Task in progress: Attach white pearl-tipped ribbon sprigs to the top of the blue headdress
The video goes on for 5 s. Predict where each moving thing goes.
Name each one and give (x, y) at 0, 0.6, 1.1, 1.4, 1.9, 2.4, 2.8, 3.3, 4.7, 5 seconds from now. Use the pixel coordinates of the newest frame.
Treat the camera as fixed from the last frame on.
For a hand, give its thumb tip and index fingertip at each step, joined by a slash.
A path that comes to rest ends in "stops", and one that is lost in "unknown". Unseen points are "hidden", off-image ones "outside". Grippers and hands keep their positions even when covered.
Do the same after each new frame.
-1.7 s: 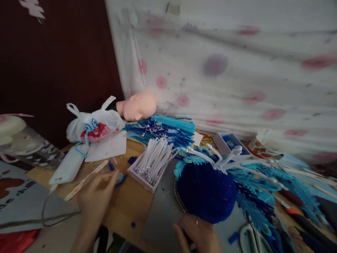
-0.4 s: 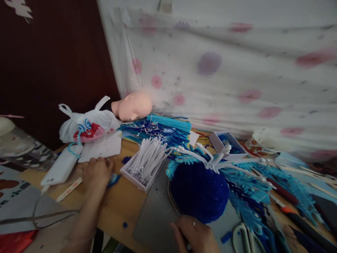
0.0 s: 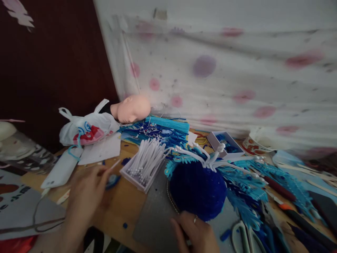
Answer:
short thin white stick: (114, 165) (209, 216) hidden hidden hidden hidden hidden hidden (240, 203) (262, 222)
left hand: (111, 170)/(111, 173) (195, 209)/(208, 217) (208, 201)/(218, 200) (207, 201)/(218, 201) (207, 199)/(217, 202) (207, 200)/(218, 201) (208, 199)/(218, 201) (208, 200)/(217, 202) (207, 205)/(204, 211) (217, 217)/(209, 231)

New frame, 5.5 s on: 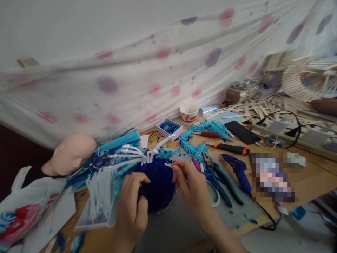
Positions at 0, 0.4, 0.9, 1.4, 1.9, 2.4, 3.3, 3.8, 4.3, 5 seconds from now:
short thin white stick: (168, 165) (156, 158) hidden hidden hidden hidden hidden hidden (145, 172) (124, 228)
left hand: (143, 193)/(148, 191) (142, 189)/(148, 182) (145, 194)/(152, 186) (146, 193)/(152, 186) (145, 193)/(152, 186) (145, 195)/(153, 184) (144, 194)/(152, 185) (145, 196)/(153, 185) (144, 194)/(148, 188) (127, 229)/(131, 214)
right hand: (175, 167)/(171, 170) (158, 161)/(154, 161) (154, 163)/(150, 162) (151, 163)/(149, 168) (148, 164)/(148, 171) (149, 167)/(149, 173) (153, 164)/(152, 163) (153, 166)/(152, 168) (146, 174)/(153, 178) (152, 216)/(154, 214)

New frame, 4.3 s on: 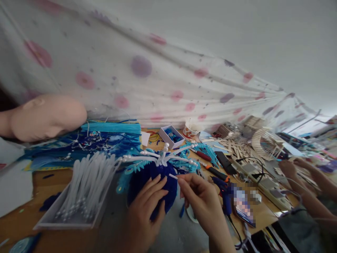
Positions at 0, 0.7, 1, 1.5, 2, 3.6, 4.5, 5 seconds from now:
short thin white stick: (173, 176) (123, 229) hidden hidden hidden (121, 212) stops
left hand: (160, 199)/(168, 193) (134, 237)/(140, 219) (131, 222)/(132, 210) (157, 206)/(163, 206) (161, 196)/(169, 196) outside (106, 252)/outside outside/(61, 235)
right hand: (177, 179)/(174, 184) (171, 225)/(164, 223) (177, 200)/(174, 206) (170, 174)/(168, 174) (177, 170)/(174, 174) (209, 227)/(203, 225) (174, 227)/(172, 227) (171, 219)/(169, 218)

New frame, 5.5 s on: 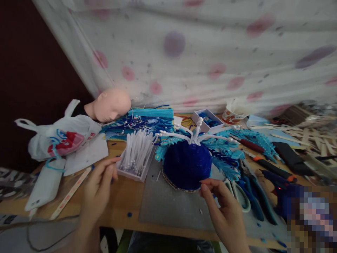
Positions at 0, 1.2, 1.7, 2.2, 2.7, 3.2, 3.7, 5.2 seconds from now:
white pearl-tipped ribbon sprig: hidden hidden hidden (135, 189) (160, 225) (177, 218) (181, 208) (209, 209)
left hand: (114, 164)/(119, 160) (179, 185)/(175, 197) (147, 150)/(147, 149) (137, 191)/(130, 170) (161, 231)/(155, 212) (144, 187)/(151, 181) (137, 143)/(132, 134) (185, 208)/(189, 208)
right hand: (204, 185)/(201, 184) (174, 192)/(171, 188) (194, 195)/(200, 215) (172, 217)/(179, 187) (173, 238)/(168, 244) (189, 230)/(187, 237) (191, 218)/(187, 225) (222, 221)/(209, 202)

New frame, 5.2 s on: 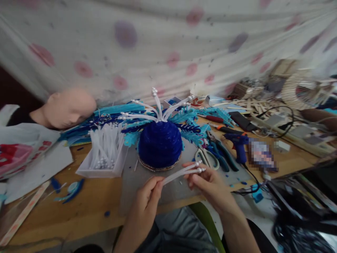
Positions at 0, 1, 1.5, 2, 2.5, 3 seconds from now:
white pearl-tipped ribbon sprig: (182, 172) (201, 182) (203, 180) (207, 187) (204, 179) (204, 177)
left hand: (161, 180)/(167, 181) (178, 189)/(183, 196) (184, 191)/(183, 205) (179, 190)/(172, 209) (184, 198)/(180, 206) (176, 192)/(176, 206)
right hand: (190, 174)/(182, 167) (177, 182)/(184, 196) (179, 183)/(193, 200) (181, 183)/(198, 200) (179, 184)/(196, 201) (177, 184)/(193, 199)

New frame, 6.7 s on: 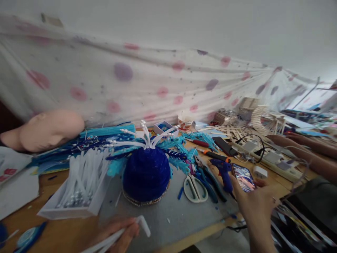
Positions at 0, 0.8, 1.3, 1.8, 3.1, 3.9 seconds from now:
white pearl-tipped ribbon sprig: hidden (101, 230) (100, 245) (105, 245) (108, 236) (117, 230)
blue hot glue gun: (223, 169) (241, 188) (199, 242) (200, 236) (198, 243) (194, 241)
right hand: (231, 172)/(253, 178) (225, 195)/(225, 196) outside outside outside outside

